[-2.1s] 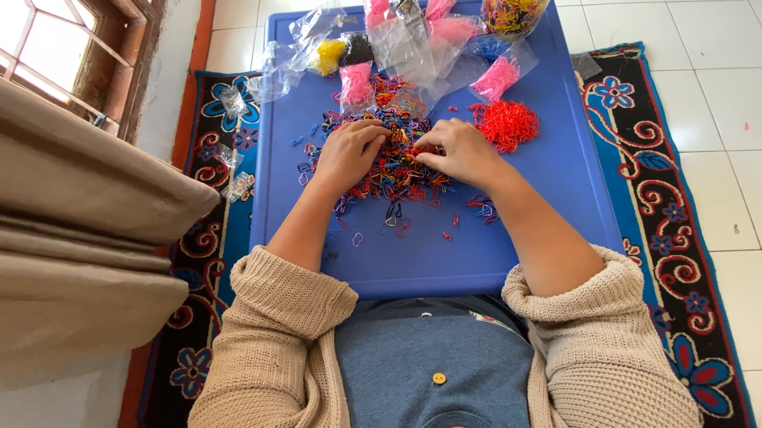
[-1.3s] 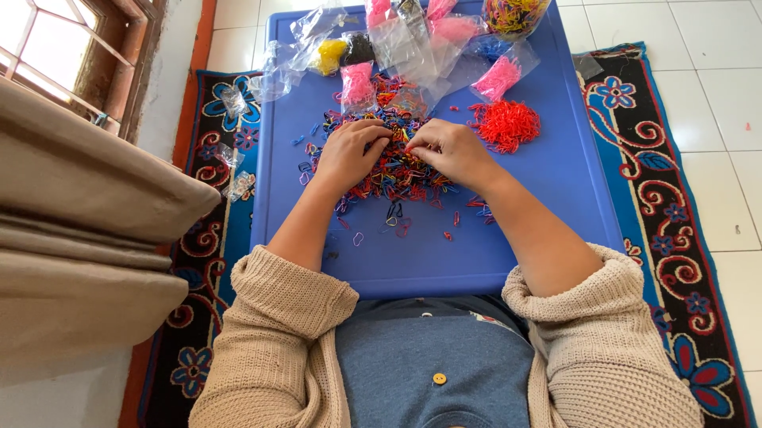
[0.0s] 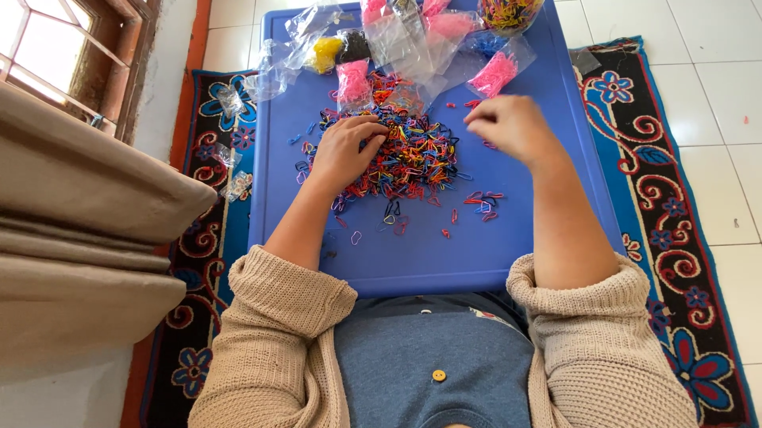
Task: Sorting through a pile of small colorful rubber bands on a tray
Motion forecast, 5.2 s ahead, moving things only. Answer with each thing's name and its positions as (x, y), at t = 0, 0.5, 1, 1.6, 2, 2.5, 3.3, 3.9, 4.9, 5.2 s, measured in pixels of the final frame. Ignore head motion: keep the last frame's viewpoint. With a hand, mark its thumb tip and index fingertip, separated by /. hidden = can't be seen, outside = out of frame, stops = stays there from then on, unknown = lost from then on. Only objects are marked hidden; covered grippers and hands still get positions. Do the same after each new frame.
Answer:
small bunch of red rubber bands: hidden hidden hidden hidden (399, 144) (406, 138) (417, 129) (404, 135) (400, 136) (398, 138)
left hand: (383, 137)/(386, 129) (373, 126)/(376, 118) (384, 138)/(384, 131) (391, 142)/(389, 137) (398, 149)/(394, 142) (390, 140)/(386, 135) (387, 135)/(386, 130) (391, 137)/(393, 133) (396, 143)/(397, 136) (399, 149)/(399, 141)
right hand: (472, 128)/(469, 121) (412, 157)/(407, 122) (419, 150)/(416, 147) (409, 149)/(406, 139) (401, 148)/(403, 146) (389, 183)/(399, 169) (419, 137)/(416, 133) (408, 142)/(404, 136) (400, 143)/(397, 138) (398, 140)/(398, 138)

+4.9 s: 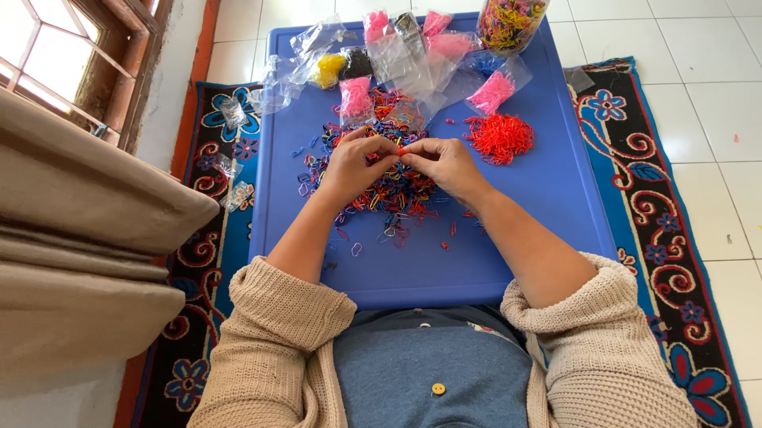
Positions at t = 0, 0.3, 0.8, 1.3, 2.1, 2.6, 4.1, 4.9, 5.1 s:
small bunch of red rubber bands: (401, 152) (400, 154) (403, 152) (402, 151) (493, 122) hidden hidden hidden hidden
left hand: (398, 159)/(399, 152) (400, 164)/(400, 157) (402, 168)/(399, 158) (399, 165)/(398, 160) (383, 160)/(383, 157) (381, 157)/(385, 152) (400, 163)/(400, 160) (402, 175)/(407, 162) (403, 178)/(406, 168)
right hand: (402, 158)/(399, 154) (400, 156)/(399, 154) (404, 153)/(406, 149) (404, 154)/(405, 149) (498, 124)/(496, 123) (459, 156)/(457, 154) (409, 164)/(405, 159) (424, 157)/(419, 149) (417, 178)/(415, 168)

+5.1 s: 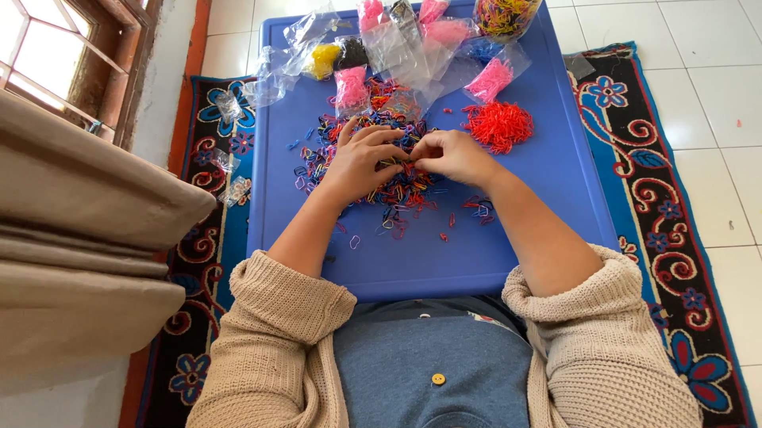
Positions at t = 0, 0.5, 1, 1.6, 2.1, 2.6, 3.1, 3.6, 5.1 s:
small bunch of red rubber bands: hidden (409, 153) (406, 152) (422, 132) (411, 145) (409, 168) (406, 156) (486, 114) hidden
left hand: (401, 168)/(404, 159) (398, 159)/(397, 156) (399, 158)/(397, 155) (408, 170)/(407, 158) (403, 166)/(401, 162) (393, 163)/(394, 159) (409, 171)/(402, 155) (401, 166)/(400, 154) (386, 140)/(385, 139)
right hand: (415, 168)/(413, 159) (417, 160)/(413, 153) (408, 149)/(408, 144) (427, 131)/(421, 124) (420, 148)/(411, 141) (416, 174)/(410, 166) (411, 162)/(407, 156) (488, 115)/(487, 110) (404, 197)/(398, 179)

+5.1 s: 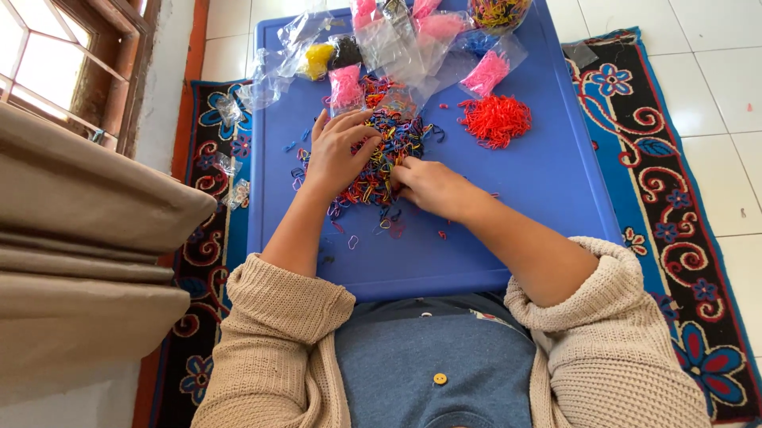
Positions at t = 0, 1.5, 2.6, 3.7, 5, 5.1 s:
left hand: (379, 138)/(378, 137) (390, 151)/(388, 145) (394, 148)/(394, 134) (374, 141)/(381, 137) (396, 153)/(389, 151) (396, 156)/(393, 149)
right hand: (401, 194)/(394, 176) (404, 156)/(405, 149) (401, 147)/(399, 144) (392, 157)/(393, 155) (391, 151)/(390, 145) (393, 147)/(393, 143)

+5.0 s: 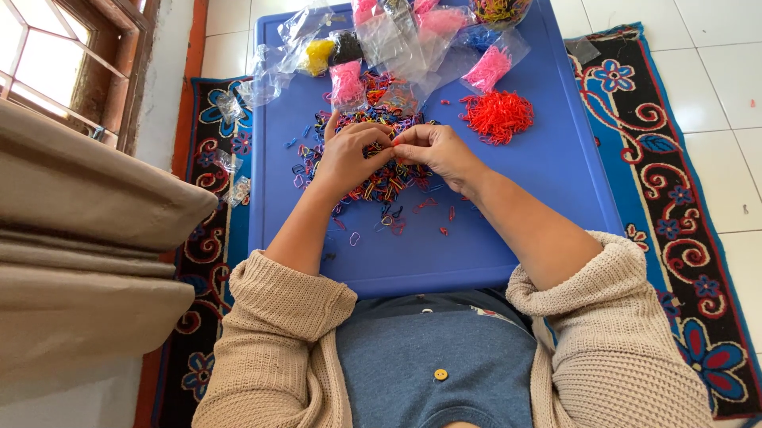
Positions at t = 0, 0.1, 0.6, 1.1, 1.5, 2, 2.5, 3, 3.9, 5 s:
pile of multicolored rubber bands: (383, 170) (383, 170) (383, 170) (383, 170) (383, 170) (383, 170) (383, 170) (380, 155) stops
small bunch of red rubber bands: (393, 146) (395, 141) (401, 141) (401, 138) (404, 140) (481, 98) hidden hidden hidden hidden
left hand: (397, 150)/(390, 148) (397, 153)/(394, 146) (396, 154)/(392, 154) (393, 150)/(391, 136) (390, 149)/(389, 143) (376, 141)/(375, 139) (376, 142)/(376, 138) (368, 131)/(358, 122) (347, 132)/(365, 106) (389, 152)/(375, 125)
right hand: (392, 148)/(392, 143) (394, 145)/(394, 140) (399, 140)/(400, 133) (394, 143)/(396, 138) (405, 138)/(404, 130) (483, 100)/(480, 95) (458, 129)/(453, 128) (427, 150)/(425, 137) (425, 134)/(410, 127) (413, 139)/(411, 123)

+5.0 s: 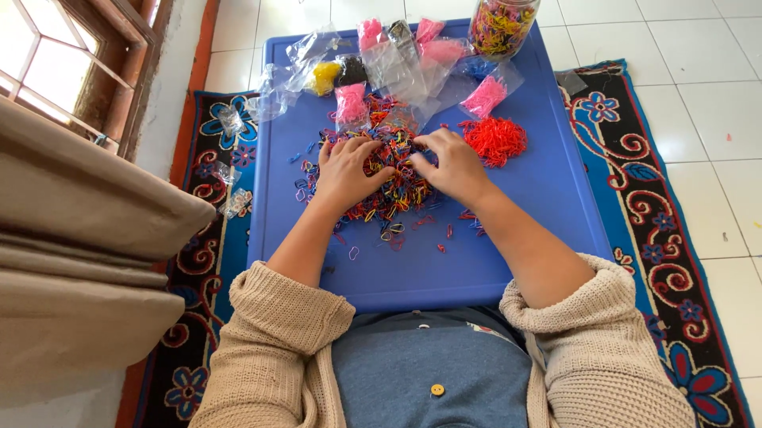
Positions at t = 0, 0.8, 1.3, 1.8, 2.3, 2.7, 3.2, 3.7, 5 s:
small bunch of red rubber bands: hidden (393, 156) (391, 164) (398, 160) (401, 158) (483, 126) hidden hidden hidden
left hand: (392, 169)/(380, 143) (390, 167)/(389, 152) (391, 171)/(394, 160) (390, 166)/(396, 155) (396, 167)/(400, 155) (391, 171)/(394, 161) (391, 170)/(393, 161) (393, 171)/(393, 161) (372, 144)/(376, 138)
right hand: (416, 157)/(414, 142) (409, 159)/(401, 145) (396, 168)/(389, 160) (401, 165)/(398, 159) (405, 163)/(403, 154) (485, 128)/(484, 124) (461, 157)/(456, 154) (446, 178)/(450, 172) (411, 171)/(403, 157)

